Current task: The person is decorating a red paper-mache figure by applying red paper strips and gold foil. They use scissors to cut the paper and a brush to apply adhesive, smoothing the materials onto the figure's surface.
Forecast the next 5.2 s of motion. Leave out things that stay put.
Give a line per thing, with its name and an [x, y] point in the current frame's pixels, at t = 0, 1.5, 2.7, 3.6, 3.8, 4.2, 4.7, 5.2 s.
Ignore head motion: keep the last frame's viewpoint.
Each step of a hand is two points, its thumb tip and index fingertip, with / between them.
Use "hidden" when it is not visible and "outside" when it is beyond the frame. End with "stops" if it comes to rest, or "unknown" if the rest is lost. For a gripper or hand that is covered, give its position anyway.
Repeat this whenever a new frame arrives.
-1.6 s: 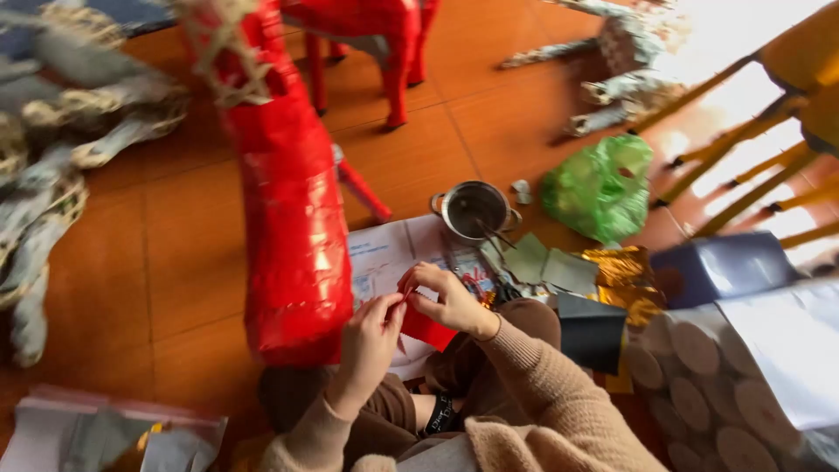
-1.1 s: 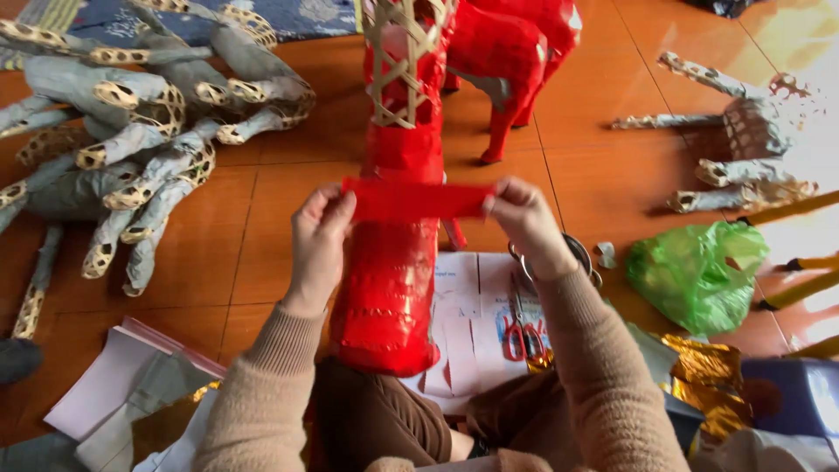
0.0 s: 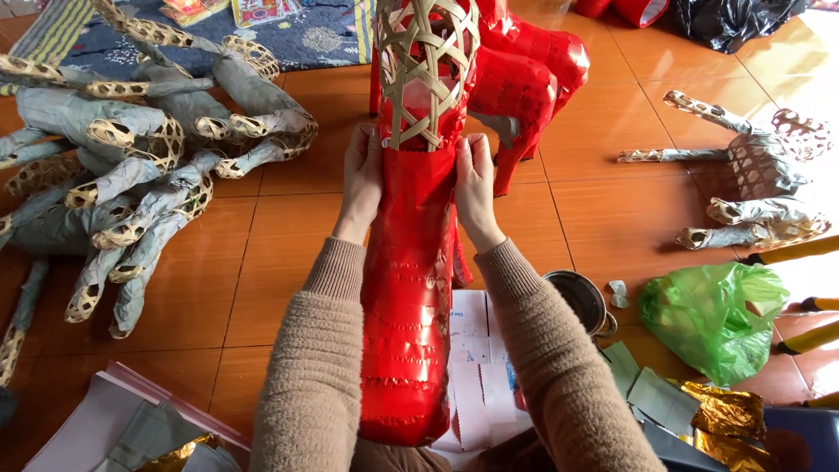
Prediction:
thin glue brush: [577, 342] [577, 342] hidden [569, 315] [567, 309] [539, 326] [478, 393] [499, 443]
left hand: [369, 126]/[385, 142] [386, 153]/[381, 122] [345, 177]/[350, 151] [474, 430]/[457, 436] [479, 429]/[463, 431] [471, 424]/[465, 416] [471, 427]/[461, 428] [471, 420]/[466, 420]
right hand: [468, 139]/[459, 149] [440, 167]/[454, 129] [522, 225]/[481, 225] [568, 349]/[567, 331] [580, 353]/[578, 331] [566, 372]/[553, 354] [506, 420]/[495, 406] outside/[522, 467]

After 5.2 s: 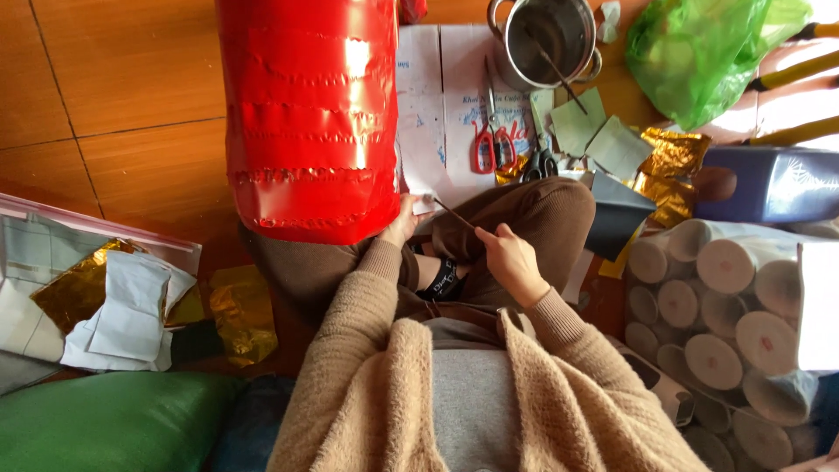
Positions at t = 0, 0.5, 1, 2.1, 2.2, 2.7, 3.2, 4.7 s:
red paper strip: [419, 176] [420, 178] [421, 177] [442, 160] [444, 152] [473, 123] outside outside
thin glue brush: [455, 215] [456, 196] [438, 155] [523, 95] stops
left hand: [422, 190]/[416, 190] [413, 189]/[416, 194] [416, 188]/[411, 191] [441, 161]/[445, 158] [446, 155]/[449, 150] [464, 154]/[465, 143] outside unknown
right hand: [489, 242]/[476, 232] [491, 239]/[481, 216] [468, 204]/[456, 176] [446, 205]/[439, 184] [433, 209]/[432, 205] [481, 113]/[488, 101] outside outside

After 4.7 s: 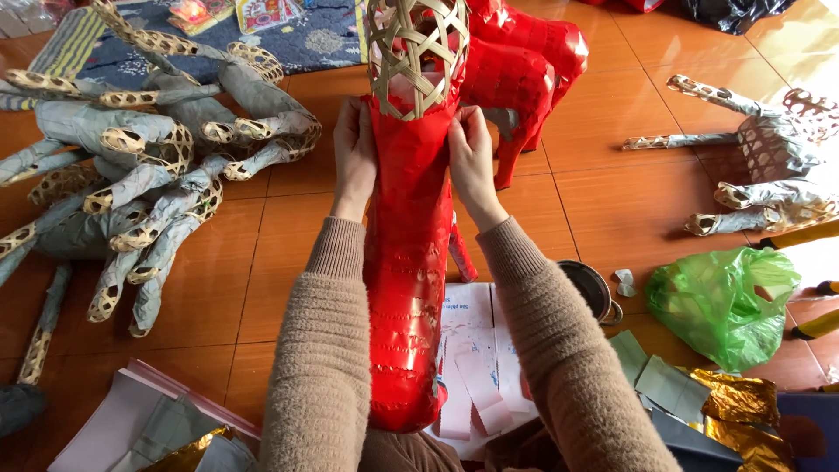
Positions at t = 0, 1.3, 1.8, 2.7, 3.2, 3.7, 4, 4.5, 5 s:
red paper strip: hidden [488, 397] [488, 397] [477, 361] [477, 374] [487, 374] [484, 371] [480, 386] [482, 387]
thin glue brush: [564, 329] [564, 329] [564, 329] [564, 329] [564, 329] [549, 321] [545, 312] [492, 371] [512, 414]
left hand: [360, 101]/[376, 118] [377, 131]/[385, 106] [362, 122]/[368, 109] [486, 409]/[480, 408] [484, 383]/[480, 379] [486, 389]/[476, 358] [480, 387]/[469, 370] [479, 388]/[472, 389] [477, 391]/[477, 391]
right hand: [458, 119]/[453, 124] [452, 118]/[444, 102] [468, 90]/[422, 100] [490, 394]/[491, 380] [517, 365]/[520, 367] [559, 356]/[561, 351] [557, 342]/[544, 347] [519, 393]/[508, 380] [539, 438]/[528, 427]

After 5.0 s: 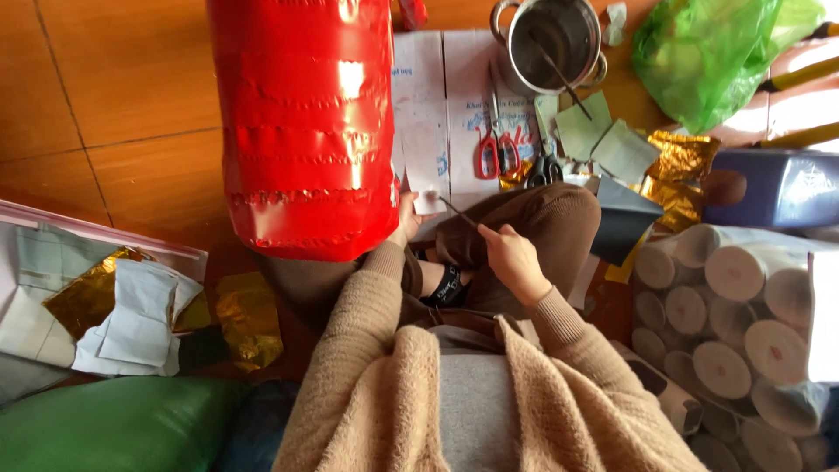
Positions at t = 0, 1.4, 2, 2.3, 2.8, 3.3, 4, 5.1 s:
red paper strip: [423, 181] [417, 163] [498, 52] [475, 155] outside hidden hidden hidden
thin glue brush: [459, 214] [555, 61] [574, 87] [591, 112] stops
left hand: [419, 188]/[419, 185] [419, 180]/[425, 181] [433, 182]/[430, 175] [467, 200]/[435, 148] outside unknown
right hand: [487, 239]/[476, 229] [543, 118]/[537, 94] [503, 65]/[502, 52] [479, 113]/[463, 94] outside unknown

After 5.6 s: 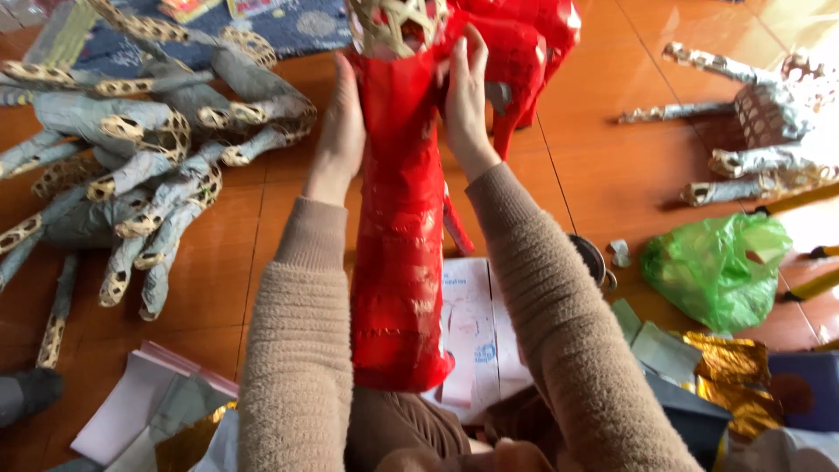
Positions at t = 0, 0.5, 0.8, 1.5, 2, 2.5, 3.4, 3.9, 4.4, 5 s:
red paper strip: [459, 374] [459, 374] [464, 358] [474, 362] [466, 352] [466, 365] [473, 375] [469, 365] stops
thin glue brush: [569, 305] [569, 305] [569, 305] [569, 305] [556, 282] [507, 310] [485, 410] [479, 343] [481, 345] [533, 295]
left hand: [333, 58]/[373, 45] [363, 260]/[369, 234] [486, 441]/[486, 441] [484, 392]/[476, 390] [473, 376]/[478, 386] [469, 370]/[451, 379] [469, 378]/[466, 388] [461, 368]/[457, 390] [474, 376]/[467, 382] [470, 370]/[471, 370]
right hand: [460, 44]/[462, 25] [485, 327]/[485, 331] [457, 396]/[460, 383] [527, 347]/[529, 345] [561, 320]/[561, 304] [538, 361]/[530, 354] [528, 457]/[524, 452] [516, 393]/[504, 368] [505, 380]/[491, 359] [539, 329]/[540, 324]

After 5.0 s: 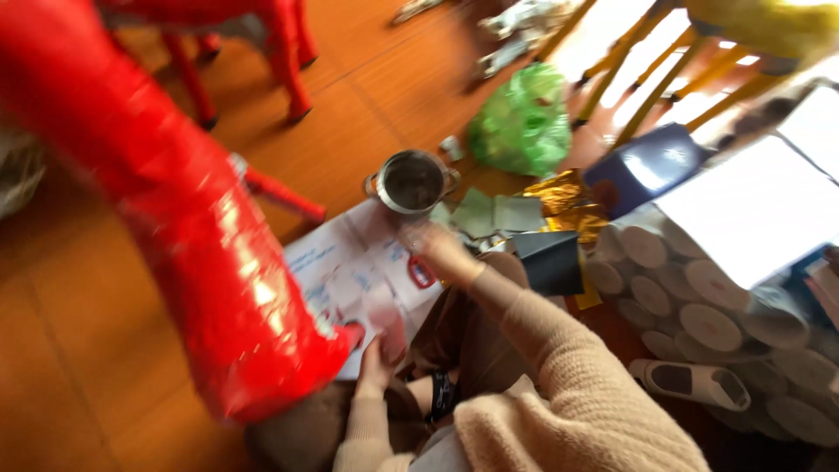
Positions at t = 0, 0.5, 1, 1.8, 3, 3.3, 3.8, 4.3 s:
red paper strip: [385, 321] [389, 332] [354, 348] outside [24, 21] [33, 28] [24, 17] outside
thin glue brush: [397, 233] [398, 211] [398, 211] hidden hidden hidden hidden hidden
left hand: [385, 329]/[387, 327] [390, 358]/[355, 335] [369, 358]/[329, 331] outside outside outside outside outside
right hand: [421, 257]/[419, 253] [400, 310]/[391, 310] [348, 334]/[361, 322] outside outside/[102, 0] [122, 4]/[115, 3] [159, 46]/[113, 7] outside

